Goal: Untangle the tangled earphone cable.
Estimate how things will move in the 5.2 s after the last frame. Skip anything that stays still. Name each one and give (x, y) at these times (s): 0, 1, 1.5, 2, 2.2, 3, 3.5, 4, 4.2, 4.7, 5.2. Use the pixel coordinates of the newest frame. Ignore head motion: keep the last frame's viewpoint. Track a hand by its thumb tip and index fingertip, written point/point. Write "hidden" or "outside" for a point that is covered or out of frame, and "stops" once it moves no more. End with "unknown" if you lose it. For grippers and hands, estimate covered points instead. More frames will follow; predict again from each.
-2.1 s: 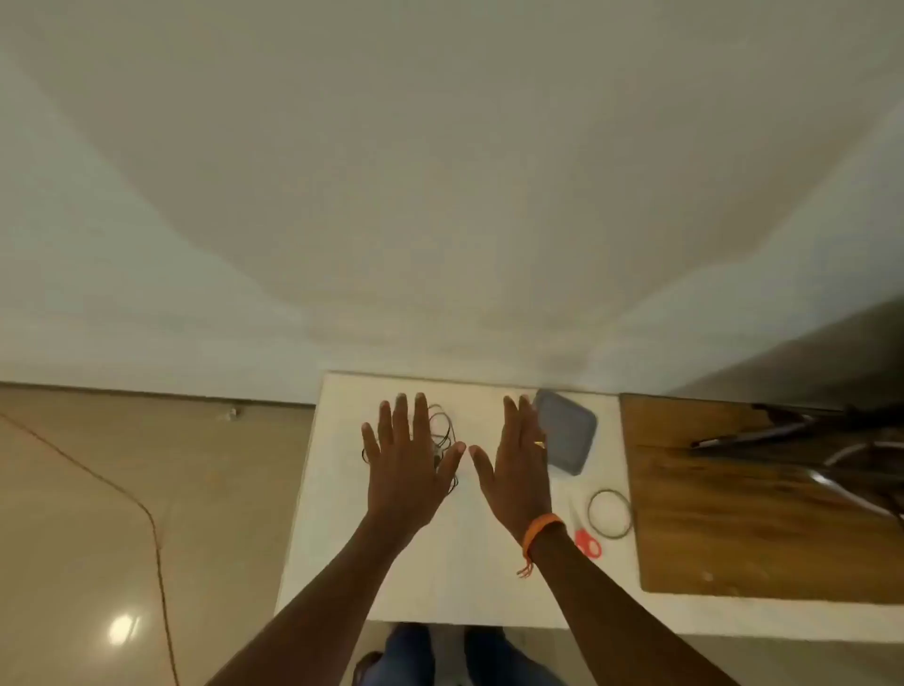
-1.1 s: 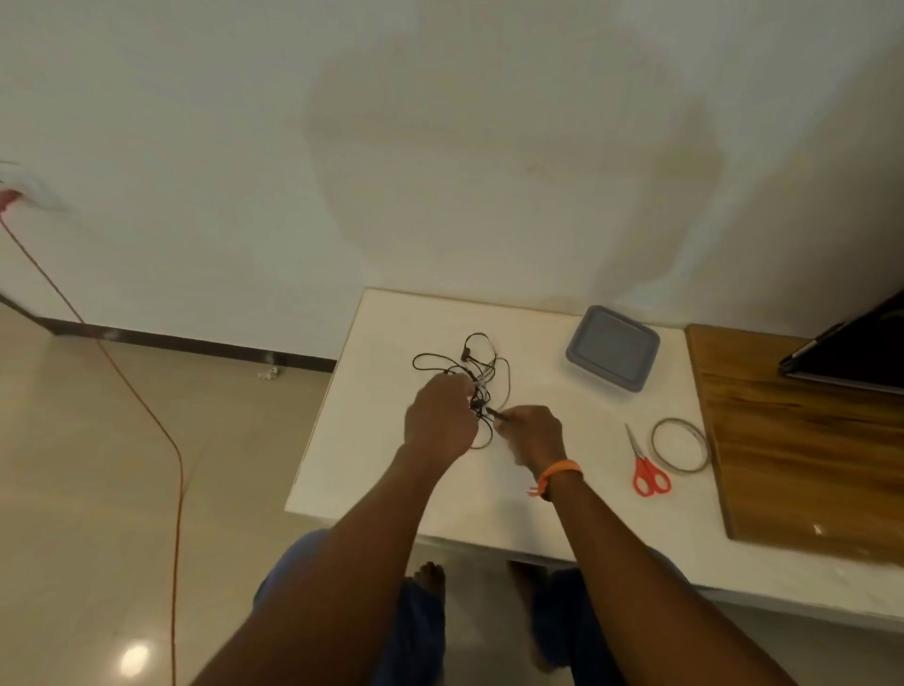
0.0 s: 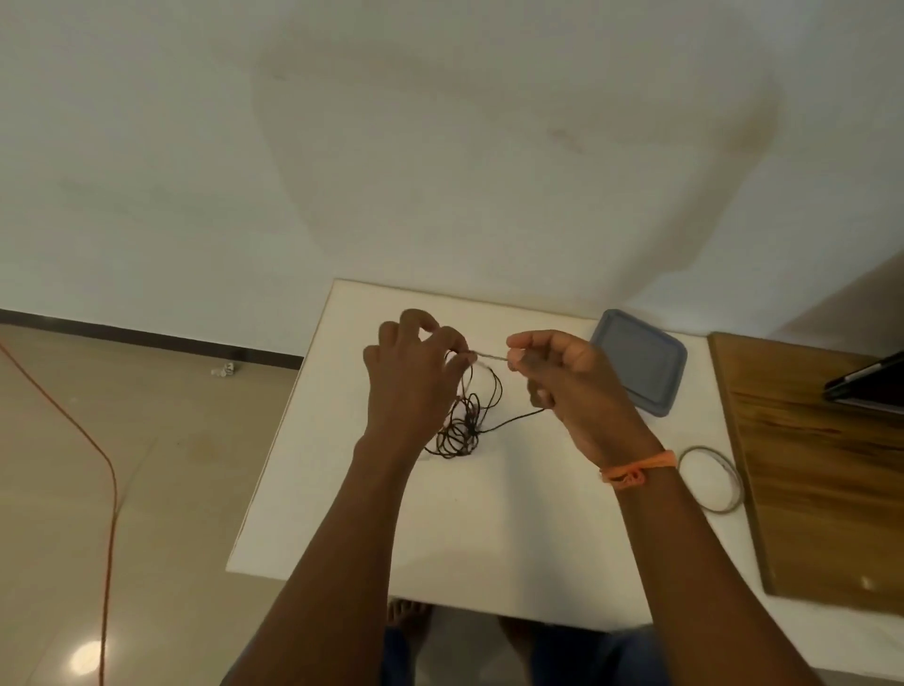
black wired earphones with inline remote: (469, 407) (517, 396) (516, 399) (542, 416) (545, 420) (508, 375) (509, 354) (510, 345) (484, 334) (521, 331) (563, 328)
black wired earphones: hidden (476, 419) (470, 410) (517, 396) stops
left hand: (468, 351)/(462, 347) (522, 312)/(535, 310) (507, 337)/(527, 345) (534, 455)/(549, 399) (530, 411)/(542, 415) (508, 313)/(524, 312) (502, 368)/(517, 312) (466, 270)/(489, 282) (416, 253)/(438, 260) (524, 334)/(525, 305) (470, 303)/(482, 314)
right hand: (516, 357)/(509, 347) (526, 338)/(518, 348) (547, 318)/(540, 352) (599, 297)/(594, 330) (599, 302)/(597, 354) (523, 341)/(512, 349) (579, 311)/(550, 322) (563, 383)/(547, 387) (535, 391)/(524, 393) (565, 305)/(547, 300) (640, 283)/(622, 277)

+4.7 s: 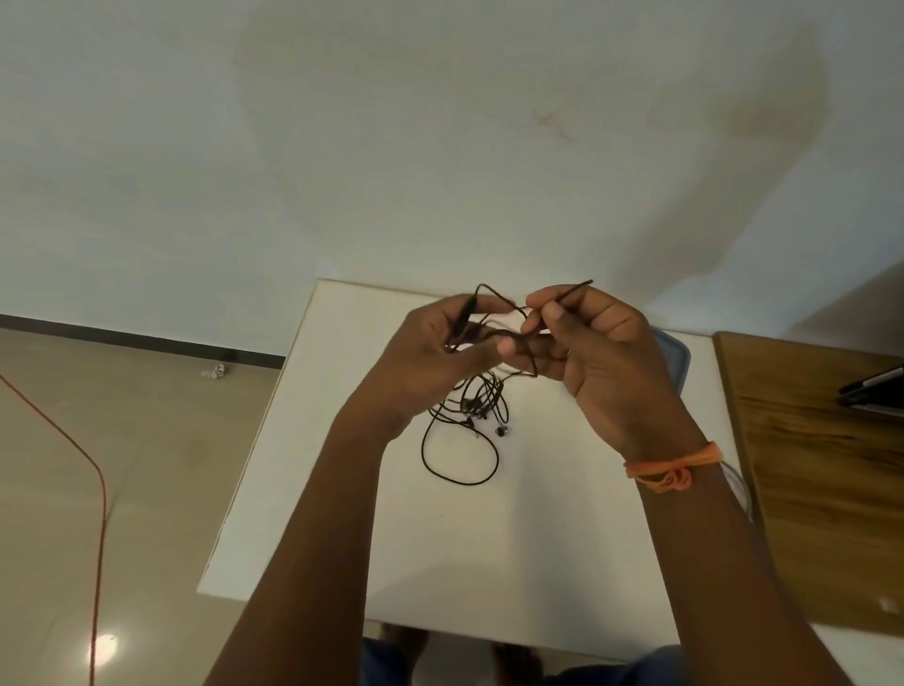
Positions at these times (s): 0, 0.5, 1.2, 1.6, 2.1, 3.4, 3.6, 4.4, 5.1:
black wired earphones with inline remote: (501, 339) (548, 335) (522, 352) (528, 378) (539, 406) (553, 393) (552, 374) (562, 356) (597, 380)
left hand: (506, 341)/(507, 309) (448, 307)/(462, 318) (349, 255)/(330, 221) (457, 314)/(403, 249) (523, 389)/(527, 399) (540, 386)/(532, 399) (531, 385)/(529, 386) (453, 359)/(463, 330) (475, 436)/(479, 417)
right hand: (550, 309)/(530, 304) (634, 284)/(615, 277) (610, 338)/(585, 397) (571, 333)/(542, 404) (575, 326)/(547, 367) (660, 321)/(665, 350) (651, 332)/(649, 359) (715, 290)/(710, 324) (766, 170)/(679, 175)

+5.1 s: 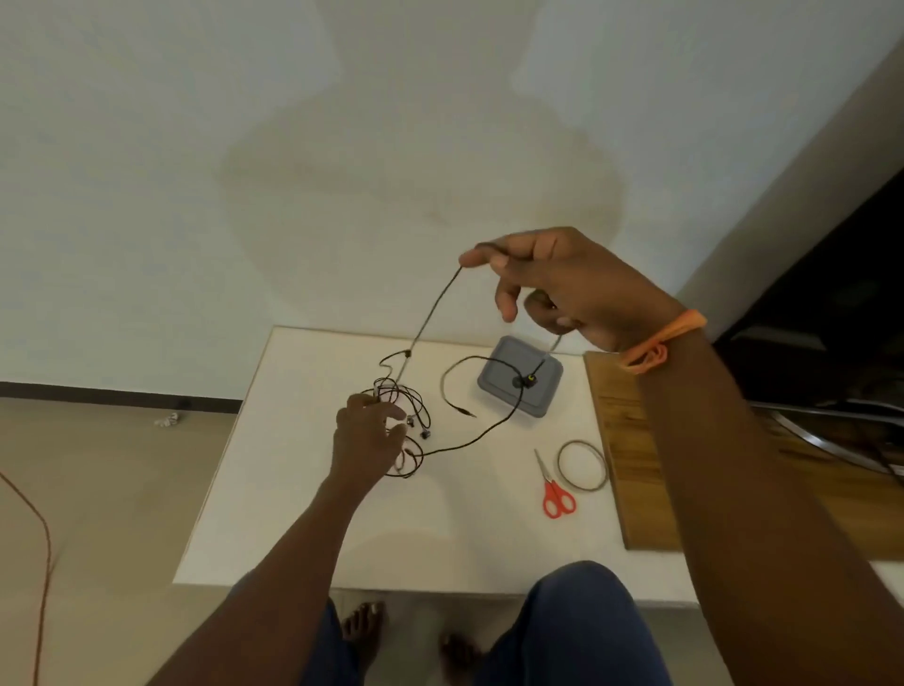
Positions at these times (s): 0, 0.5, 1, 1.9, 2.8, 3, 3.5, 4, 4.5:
black wired earphones with inline remote: (466, 375) (459, 407) (436, 461) (445, 452) (447, 483) (444, 483) (444, 487) (452, 495) (459, 473)
left hand: (401, 433)/(404, 419) (475, 442)/(477, 456) (383, 430)/(403, 417) (393, 439)/(393, 429) (414, 489)/(421, 520) (332, 428)/(342, 439) (426, 464)/(421, 447) (448, 468)/(458, 462) (340, 420)/(355, 415)
right hand: (496, 259)/(467, 259) (472, 297)/(447, 288) (475, 409)/(469, 414) (531, 427)/(508, 414) (443, 519)/(434, 504) (483, 471)/(473, 479) (466, 461)/(452, 467) (456, 460)/(445, 469) (486, 459)/(483, 462)

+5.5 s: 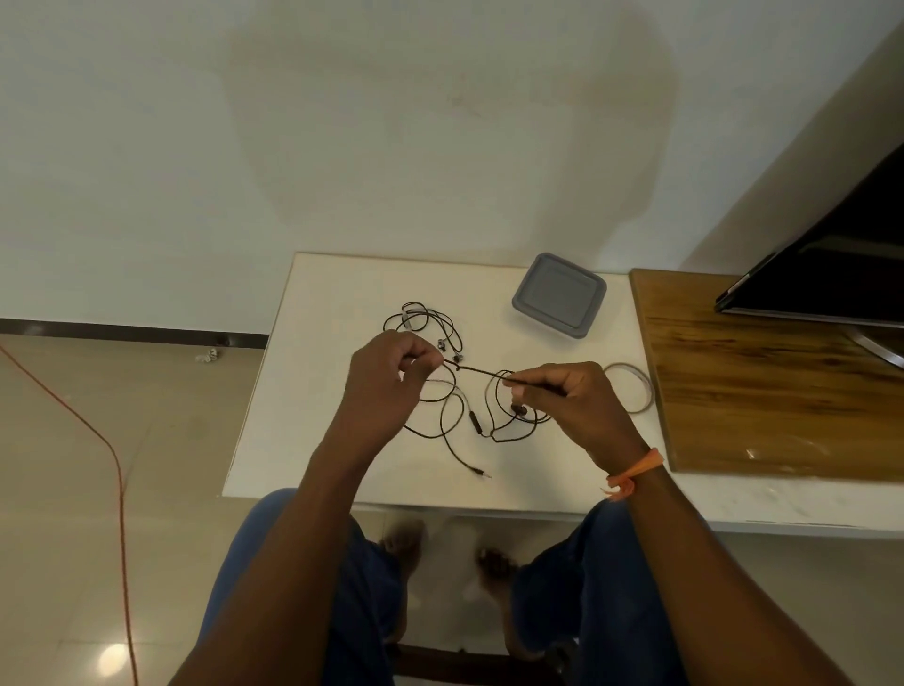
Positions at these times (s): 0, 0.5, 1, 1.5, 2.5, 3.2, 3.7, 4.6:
black wired earphones with inline remote: (477, 407) (478, 404) (474, 413) (483, 408) (487, 398) (481, 389) (485, 382) (475, 388)
left hand: (434, 356)/(438, 363) (465, 358)/(470, 364) (462, 357)/(470, 360) (481, 360)/(489, 349) (468, 355)/(472, 355) (404, 350)/(409, 352) (389, 335)/(398, 325) (354, 337)/(368, 326)
right hand: (517, 391)/(508, 377) (493, 383)/(483, 381) (483, 378)/(467, 372) (494, 376)/(482, 357) (515, 356)/(502, 349) (537, 330)/(525, 327) (547, 324)/(541, 328) (544, 345)/(537, 341)

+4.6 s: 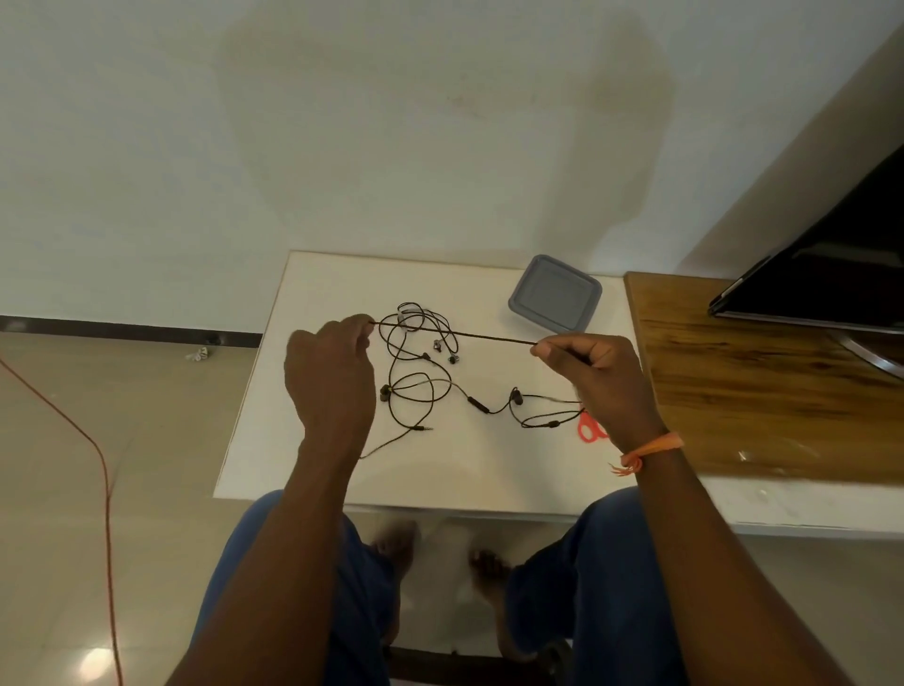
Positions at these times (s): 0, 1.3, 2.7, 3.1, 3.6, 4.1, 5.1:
black wired earphones with inline remote: (473, 389) (472, 392) (483, 353) (485, 365) (482, 381) (477, 367) (468, 344)
left hand: (351, 337)/(365, 326) (344, 324)/(356, 321) (388, 275)/(396, 288) (499, 398)/(489, 390) (473, 312)/(448, 246) (400, 266)/(423, 256) (403, 315)/(407, 312)
right hand: (543, 347)/(535, 342) (529, 378)/(525, 382) (557, 266)/(542, 294) (566, 236)/(548, 252) (520, 283)/(484, 304) (530, 339)/(520, 354) (574, 325)/(561, 343)

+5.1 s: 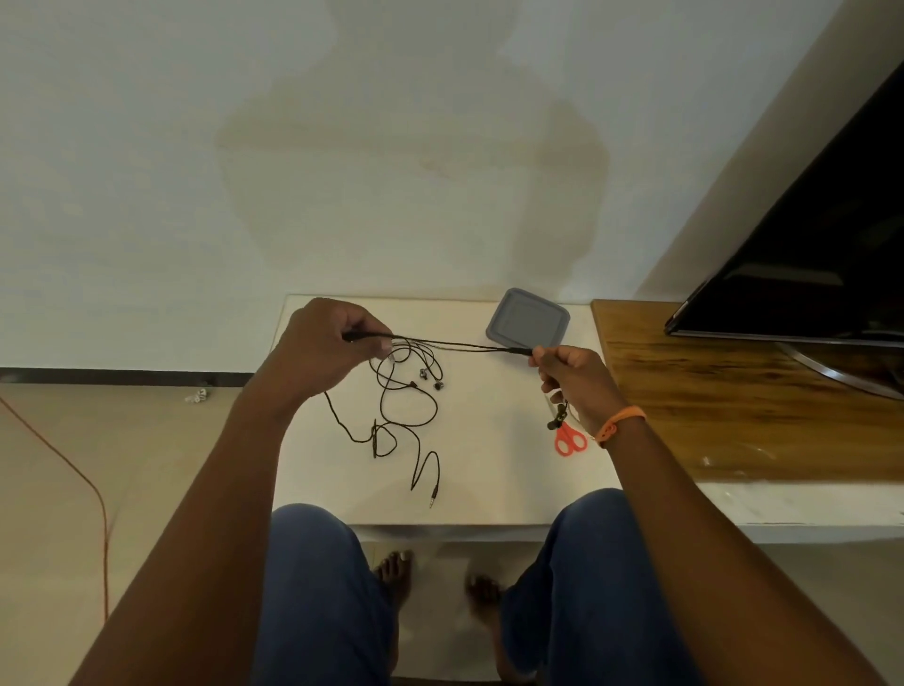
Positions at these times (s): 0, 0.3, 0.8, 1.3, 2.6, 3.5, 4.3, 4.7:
black wired earphones with inline remote: (445, 368) (442, 370) (444, 384) (450, 407) (486, 410) (483, 413) (475, 412) (490, 413)
left hand: (387, 344)/(390, 342) (358, 319)/(362, 312) (389, 344)/(392, 339) (424, 370)/(430, 365) (407, 384)/(414, 390) (410, 388)/(419, 393) (436, 398)/(434, 401) (411, 337)/(414, 318)
right hand: (538, 347)/(529, 364) (530, 363)/(523, 381) (530, 378)/(526, 387) (513, 355)/(505, 350) (532, 382)/(532, 368) (484, 394)/(501, 350) (480, 364)/(469, 357) (461, 329)/(444, 334)

